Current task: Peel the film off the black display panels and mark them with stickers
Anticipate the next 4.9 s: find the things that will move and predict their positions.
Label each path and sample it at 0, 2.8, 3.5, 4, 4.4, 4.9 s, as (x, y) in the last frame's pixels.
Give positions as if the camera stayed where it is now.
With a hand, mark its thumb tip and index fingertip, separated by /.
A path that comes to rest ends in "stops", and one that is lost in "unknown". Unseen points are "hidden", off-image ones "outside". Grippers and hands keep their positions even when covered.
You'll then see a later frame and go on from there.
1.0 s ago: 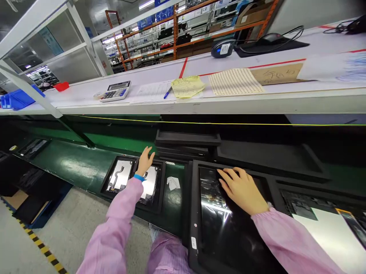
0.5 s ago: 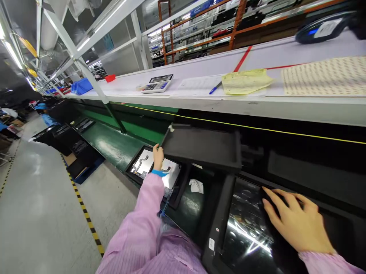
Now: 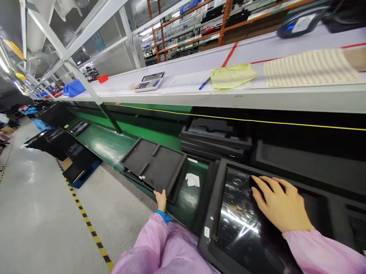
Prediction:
black display panel with film: (266, 228) outside outside outside hidden hidden
left hand: (167, 187)/(165, 187) outside/(274, 180) (258, 232)/(229, 171) (261, 231)/(237, 173) (259, 184)/(243, 156) (260, 175)/(244, 150)

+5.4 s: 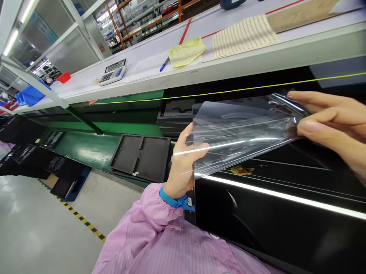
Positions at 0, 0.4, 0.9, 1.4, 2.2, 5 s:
black display panel with film: (274, 190) (278, 191) (249, 182) (237, 184) (288, 205) (152, 158)
left hand: (215, 143)/(198, 122) (214, 145)/(197, 123) (210, 147)/(193, 122) (210, 171)/(206, 176) (208, 188)/(201, 191) (258, 247)/(216, 153)
right hand: (300, 127)/(293, 135) (295, 127)/(293, 135) (329, 121)/(296, 104) (351, 182)/(289, 160) unknown

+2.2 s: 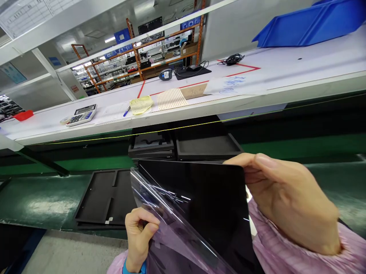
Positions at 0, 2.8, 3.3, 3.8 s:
black display panel with film: (197, 217) (124, 195) stops
black display panel with film: (250, 209) (196, 223) (199, 219) (201, 231)
left hand: (155, 218)/(156, 224) (181, 262)/(160, 184) (165, 227)/(157, 183) (153, 202)/(153, 179)

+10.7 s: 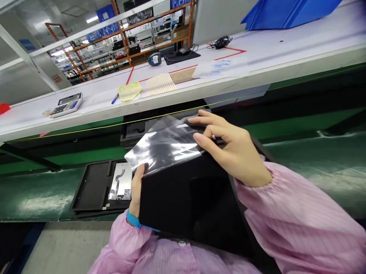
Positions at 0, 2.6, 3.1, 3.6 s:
black display panel with film: (192, 190) (93, 185) (91, 190) (91, 190)
left hand: (142, 158)/(151, 151) (92, 187)/(89, 186) (75, 204)/(72, 205) (78, 194)/(74, 195)

